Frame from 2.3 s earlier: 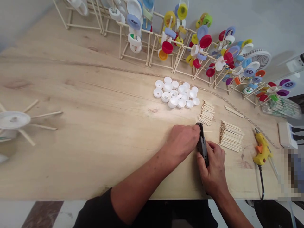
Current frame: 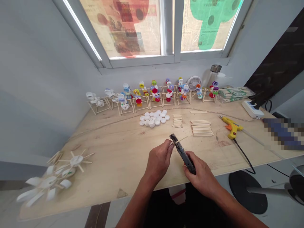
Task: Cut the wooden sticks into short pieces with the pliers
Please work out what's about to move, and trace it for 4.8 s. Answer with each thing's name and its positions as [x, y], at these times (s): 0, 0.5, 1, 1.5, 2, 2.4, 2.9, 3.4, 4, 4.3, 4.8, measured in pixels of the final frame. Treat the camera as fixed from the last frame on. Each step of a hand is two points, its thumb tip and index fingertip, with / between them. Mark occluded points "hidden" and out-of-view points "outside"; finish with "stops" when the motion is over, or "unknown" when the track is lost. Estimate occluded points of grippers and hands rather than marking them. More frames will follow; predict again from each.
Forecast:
black cutting pliers: [183, 155] [186, 157] [187, 161] [189, 167] [187, 166] [187, 168] [186, 167] [187, 166] [187, 166] [187, 166] [185, 160]
thin wooden stick: [178, 141] [180, 142] [180, 146] [177, 149] [181, 151] [181, 154] [177, 150] [178, 152] [174, 154] [169, 153] [164, 147]
left hand: [172, 146]/[172, 152] [173, 148]/[174, 155] [175, 151]/[175, 151] [175, 152]/[173, 153] [177, 156]/[177, 164] [176, 160]/[176, 170] [176, 159]/[177, 165] [175, 159]/[173, 167] [173, 158]/[171, 166] [172, 157]/[172, 163] [167, 149]/[170, 151]
right hand: [187, 168]/[182, 158] [188, 171]/[184, 161] [188, 177]/[184, 172] [188, 182]/[183, 173] [191, 182]/[185, 164] [192, 183]/[185, 163] [190, 184]/[183, 165] [189, 183]/[183, 175] [186, 181]/[183, 177] [185, 177]/[181, 173] [185, 172]/[181, 167]

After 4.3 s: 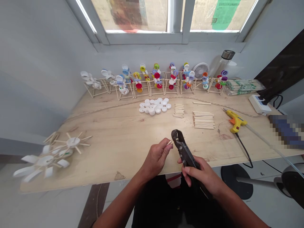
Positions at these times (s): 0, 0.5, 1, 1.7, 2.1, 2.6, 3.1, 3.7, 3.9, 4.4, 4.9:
black cutting pliers: [187, 157] [185, 151] [185, 153] [208, 150] [211, 148] [213, 147] [213, 148] [219, 149] [221, 150] [221, 150] [214, 135]
thin wooden stick: [170, 142] [164, 136] [162, 138] [182, 140] [183, 135] hidden hidden hidden hidden hidden hidden
thin wooden stick: hidden hidden hidden hidden hidden hidden hidden [204, 127] [205, 127] [205, 127] [195, 140]
left hand: [172, 146]/[171, 153] [168, 138]/[170, 140] [166, 139]/[168, 140] [180, 140]/[181, 139] [181, 136]/[180, 138] [181, 120]/[182, 119] [183, 122]/[182, 122] [193, 130]/[195, 128] [198, 131]/[199, 131] [197, 133]/[197, 132] [193, 145]/[187, 149]
right hand: [184, 168]/[180, 163] [184, 163]/[180, 157] [183, 161]/[176, 155] [207, 158]/[198, 148] [210, 157]/[202, 149] [213, 155]/[205, 148] [214, 156]/[204, 148] [219, 156]/[209, 147] [220, 156]/[210, 148] [220, 158]/[210, 150] [210, 143]/[204, 133]

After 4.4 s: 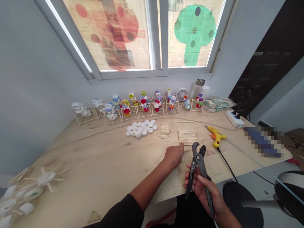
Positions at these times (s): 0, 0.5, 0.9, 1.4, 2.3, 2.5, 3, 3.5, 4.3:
black cutting pliers: [199, 167] [189, 152] [185, 151] [186, 154] [178, 161] [177, 162] [178, 163] [180, 164] [175, 164]
thin wooden stick: [188, 145] [174, 160] [172, 161] [172, 163] [168, 170] [167, 163] [168, 168] [160, 165] [155, 168]
short wooden stick piece: hidden [167, 164] [165, 165] [168, 167] [163, 168] [164, 170] hidden hidden [163, 176]
left hand: [182, 152]/[182, 150] [172, 165]/[169, 171] [170, 165]/[169, 174] [172, 168]/[170, 181] [168, 170]/[172, 176] [169, 172]/[171, 180] [168, 171]/[166, 180] [162, 167]/[164, 170] [164, 169]/[170, 173]
right hand: [199, 176]/[190, 169] [185, 162]/[182, 152] [183, 158]/[177, 150] [183, 161]/[178, 153] [172, 174]/[170, 164] [172, 176]/[169, 167] [172, 177]/[171, 166] [175, 177]/[172, 168] [167, 176]/[168, 166]

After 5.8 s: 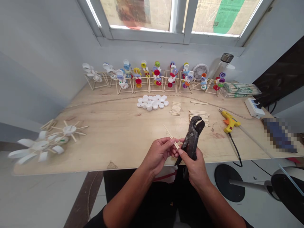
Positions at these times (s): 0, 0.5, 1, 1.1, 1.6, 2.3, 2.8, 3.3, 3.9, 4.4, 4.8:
black cutting pliers: [191, 141] [191, 142] [192, 143] [191, 144] [192, 143] [186, 154] [188, 157] [188, 157] [188, 157] [187, 154] [186, 151]
thin wooden stick: [172, 138] [172, 138] [172, 139] [172, 139] [172, 139] [173, 134] [184, 140] [186, 145] [186, 144] [184, 140] [183, 137]
short wooden stick piece: [176, 146] [176, 146] [176, 147] [176, 148] [177, 148] [170, 148] [177, 145] hidden hidden [176, 142] [177, 140]
left hand: [176, 139]/[179, 143] [177, 140]/[179, 144] [178, 141]/[179, 146] [178, 141]/[179, 146] [178, 141]/[180, 145] [178, 144]/[173, 151] [175, 148]/[173, 155] [176, 152]/[177, 155] [177, 152]/[175, 154] [177, 148]/[175, 149] [179, 145]/[174, 146]
right hand: [180, 150]/[181, 141] [180, 149]/[182, 141] [180, 150]/[182, 142] [180, 151]/[182, 143] [180, 150]/[182, 142] [182, 168]/[179, 160] [188, 165]/[186, 151] [190, 165]/[187, 151] [190, 165]/[187, 152] [187, 164]/[185, 157] [185, 162]/[185, 158]

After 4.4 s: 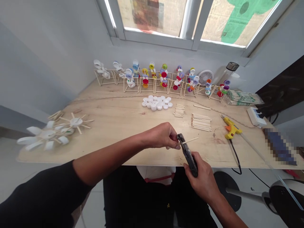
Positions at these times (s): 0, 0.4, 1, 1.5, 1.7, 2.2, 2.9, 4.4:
black cutting pliers: [188, 156] [187, 153] [187, 152] [187, 151] stops
short wooden stick piece: [180, 142] [180, 141] [180, 140] [180, 139] [180, 139] [181, 139] [182, 138] [183, 137]
left hand: [180, 148]/[178, 149] [182, 145]/[177, 147] [180, 143]/[180, 145] [179, 142]/[180, 145] [180, 142]/[181, 145] [180, 141]/[181, 145] [182, 141]/[182, 145] [184, 138]/[182, 144]
right hand: [187, 165]/[186, 159] [186, 163]/[186, 160] [184, 163]/[184, 158] [184, 162]/[184, 158] [184, 162]/[184, 158] [184, 162]/[184, 157] [184, 161]/[183, 157] [185, 159]/[184, 160]

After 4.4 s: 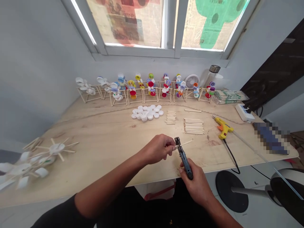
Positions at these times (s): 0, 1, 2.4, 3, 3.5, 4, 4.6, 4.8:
black cutting pliers: [184, 158] [188, 159] [185, 173] [181, 172] [177, 167] [176, 158] [178, 166] [178, 167]
thin wooden stick: [182, 144] [184, 146] [185, 159] [182, 160] [177, 154] [175, 146] [178, 154] [178, 155]
short wooden stick piece: [176, 146] [166, 143] hidden hidden hidden hidden hidden hidden
left hand: [177, 148]/[176, 155] [170, 147]/[170, 144] [177, 164]/[176, 165] [171, 165]/[174, 167] [168, 160]/[168, 164] [167, 153]/[169, 152] [168, 161]/[171, 162] [169, 161]/[170, 164]
right hand: [182, 169]/[181, 170] [185, 170]/[186, 173] [185, 190]/[186, 188] [183, 184]/[182, 181] [180, 178]/[181, 176] [176, 169]/[178, 171] [179, 178]/[181, 178] [179, 178]/[181, 178]

